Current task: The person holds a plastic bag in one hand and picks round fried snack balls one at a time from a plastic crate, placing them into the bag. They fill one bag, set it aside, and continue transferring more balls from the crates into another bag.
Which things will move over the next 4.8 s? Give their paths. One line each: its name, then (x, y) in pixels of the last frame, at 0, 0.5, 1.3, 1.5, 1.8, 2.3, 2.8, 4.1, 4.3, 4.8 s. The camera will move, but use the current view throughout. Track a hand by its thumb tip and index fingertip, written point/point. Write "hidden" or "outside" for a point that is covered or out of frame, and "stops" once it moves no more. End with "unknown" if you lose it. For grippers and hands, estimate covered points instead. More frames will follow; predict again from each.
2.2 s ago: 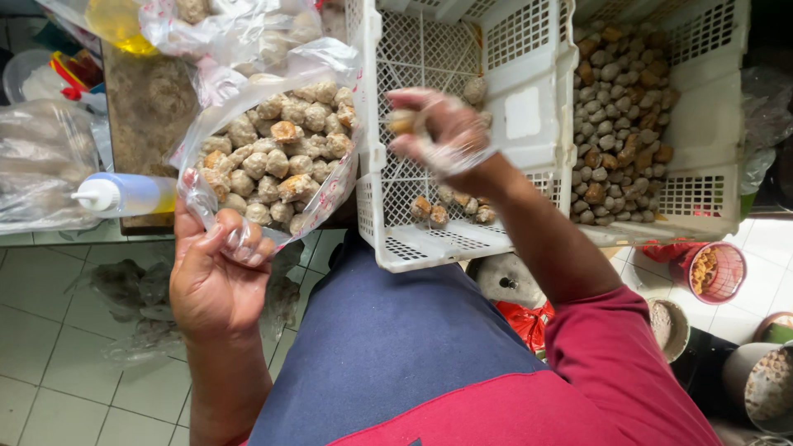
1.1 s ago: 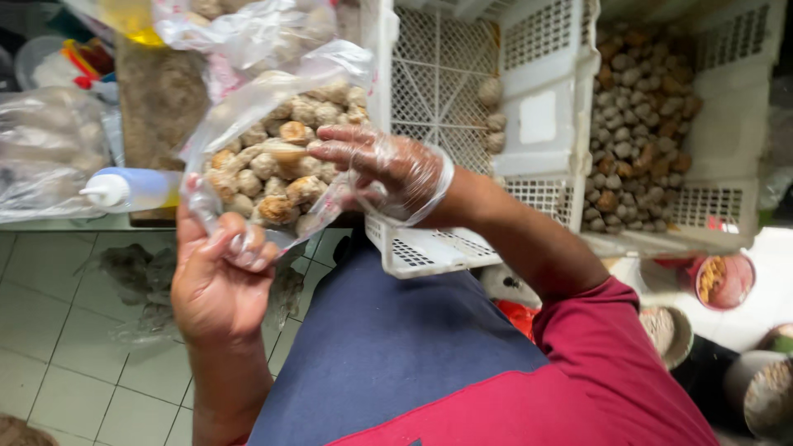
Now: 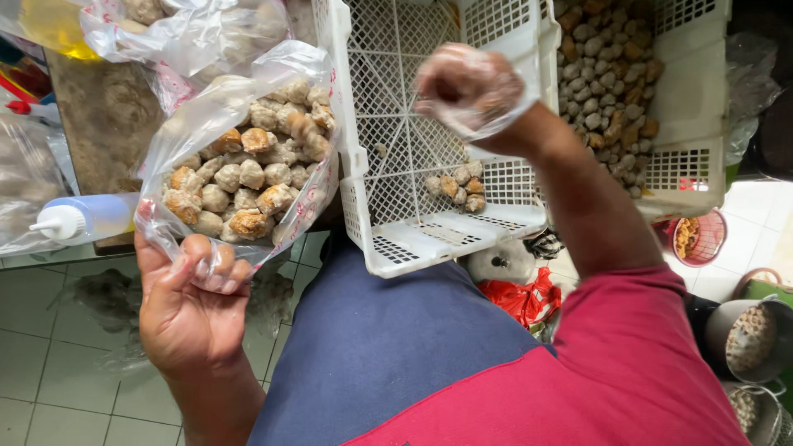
clear plastic bag of fried balls: (244, 167) (241, 160) (240, 161) (241, 159) (243, 166) (240, 154) (248, 150) (245, 165) (240, 165) (251, 167)
golden fried ball: hidden hidden (430, 170) (290, 147) hidden hidden hidden hidden hidden hidden
golden fried ball: hidden hidden hidden hidden (448, 188) (414, 144) hidden hidden hidden hidden
left hand: (183, 262)/(150, 209) (178, 264)/(145, 214) (191, 251)/(152, 189) (188, 250)/(148, 185) (190, 261)/(155, 207) (190, 247)/(161, 187) (183, 220)/(181, 208) (153, 209)/(169, 208) (159, 204)/(164, 186) (167, 208)/(180, 189)
right hand: (419, 107)/(428, 101) (461, 208)/(464, 192) (414, 190)/(412, 175) (329, 175)/(303, 124) (451, 169)/(450, 171) (400, 162)/(390, 145) (320, 36)/(295, 5) (455, 146)/(447, 140) (415, 140)/(404, 132) (417, 179)/(414, 169)

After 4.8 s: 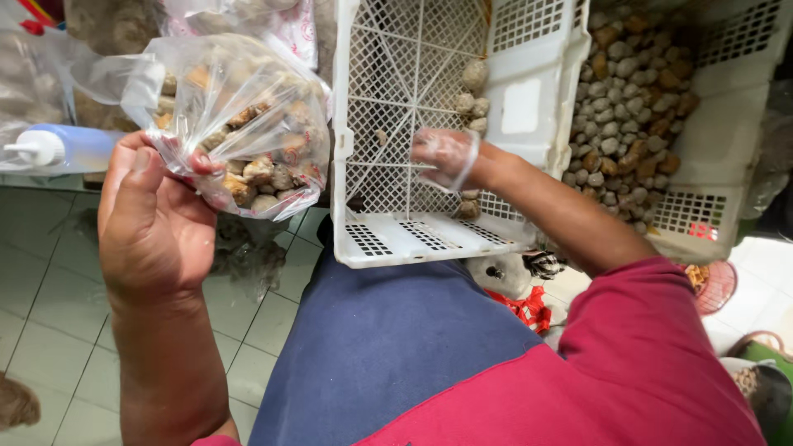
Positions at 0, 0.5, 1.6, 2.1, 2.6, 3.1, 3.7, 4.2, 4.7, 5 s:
clear plastic bag of fried balls: (242, 130) (254, 124) (237, 320) (277, 332) (264, 362) (199, 362) (142, 334) (131, 322) (128, 311) (128, 311)
left hand: (144, 157)/(164, 140) (158, 148)/(177, 131) outside (209, 415)/(228, 412) outside/(194, 435) (91, 445)/(125, 425) (41, 400)/(70, 376) (40, 369)/(65, 352) (126, 338)/(134, 338) (164, 347)/(167, 345)
right hand: (423, 174)/(422, 162) (476, 162)/(469, 153) (384, 137)/(373, 120) (266, 193)/(254, 197) (267, 278)/(247, 266) (276, 257)/(271, 241) (225, 303)/(236, 286) (220, 292)/(235, 278) (249, 282)/(261, 266) (290, 267)/(303, 258)

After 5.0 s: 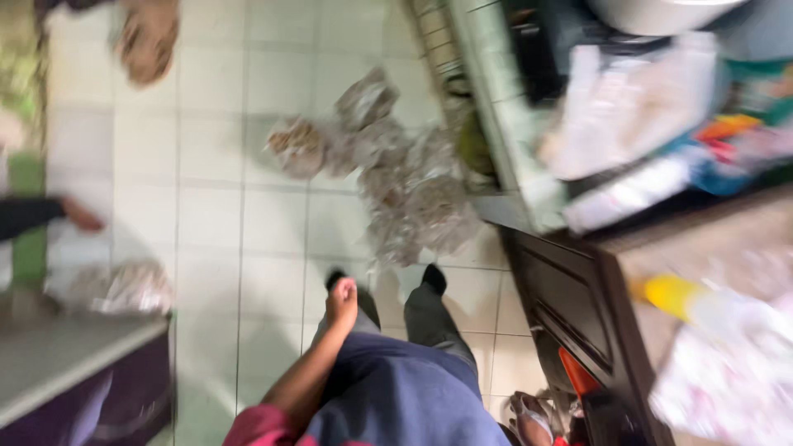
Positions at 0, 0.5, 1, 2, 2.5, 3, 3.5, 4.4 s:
nearly empty white plastic crate: (748, 408) (748, 408) (748, 408) (686, 359) (670, 366) (676, 370) (693, 384) (683, 359)
left hand: (358, 273)/(356, 270) (450, 322)/(450, 315) outside outside outside outside outside outside
right hand: (506, 379)/(508, 375) outside outside outside outside outside outside outside

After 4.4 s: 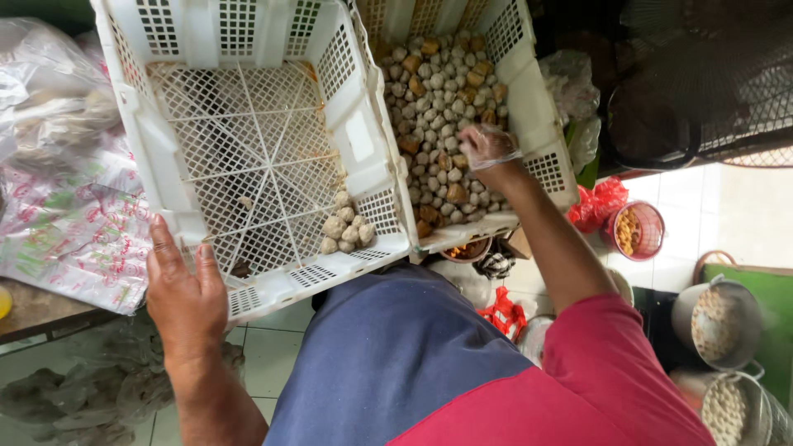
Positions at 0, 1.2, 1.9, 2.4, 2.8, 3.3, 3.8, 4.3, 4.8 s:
left hand: (207, 247)/(154, 216) (174, 223)/(105, 194) (138, 157)/(100, 139) stops
right hand: (466, 143)/(462, 139) (443, 139)/(442, 132) (404, 55)/(403, 43) (405, 97)/(396, 88) (402, 84)/(397, 73) (425, 63)/(418, 46) (407, 60)/(397, 39) (413, 104)/(412, 94) (363, 67)/(359, 50)

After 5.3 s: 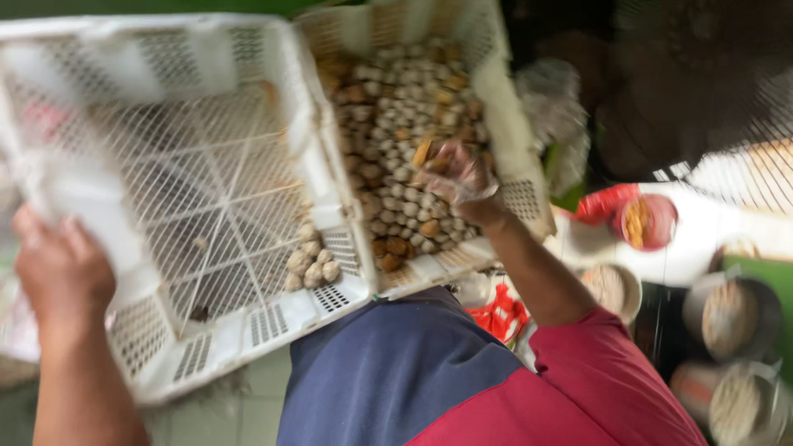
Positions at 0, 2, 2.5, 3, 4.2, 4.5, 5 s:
nearly empty white plastic crate: (204, 198) (272, 206) (272, 206) (272, 206) (208, 210) (204, 210) (201, 211)
right hand: (426, 181)/(432, 156) (609, 347)/(614, 340) (572, 316)/(575, 318) (565, 302)/(572, 298) (486, 200)/(483, 198) (422, 154)/(423, 144) (382, 65)/(378, 40)

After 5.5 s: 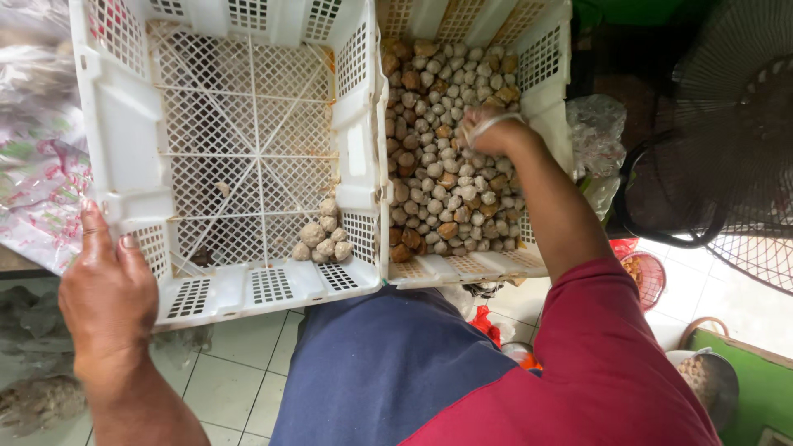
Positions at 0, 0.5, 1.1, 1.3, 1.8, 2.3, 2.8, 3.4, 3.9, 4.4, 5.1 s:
nearly empty white plastic crate: (248, 154) (249, 156) (247, 155) (246, 154) (248, 156) (245, 159) (247, 157) (244, 165) (243, 164) (238, 167) (250, 157)
left hand: (130, 242)/(87, 207) (123, 232)/(77, 201) (121, 230)/(74, 193) (122, 230)/(73, 194) (123, 231)/(74, 194) (124, 232)/(77, 197) (123, 231)/(81, 199) (119, 229)/(73, 194) (126, 227)/(80, 192) (132, 224)/(91, 188) (346, 276)/(339, 245)
right hand: (465, 137)/(458, 128) (478, 121)/(477, 112) (476, 68)/(486, 55) (489, 129)/(489, 103) (442, 100)/(452, 78) (445, 171)/(453, 156) (464, 173)/(456, 156) (461, 77)/(470, 53) (461, 174)/(456, 165) (449, 193)/(441, 182) (417, 174)/(406, 166)

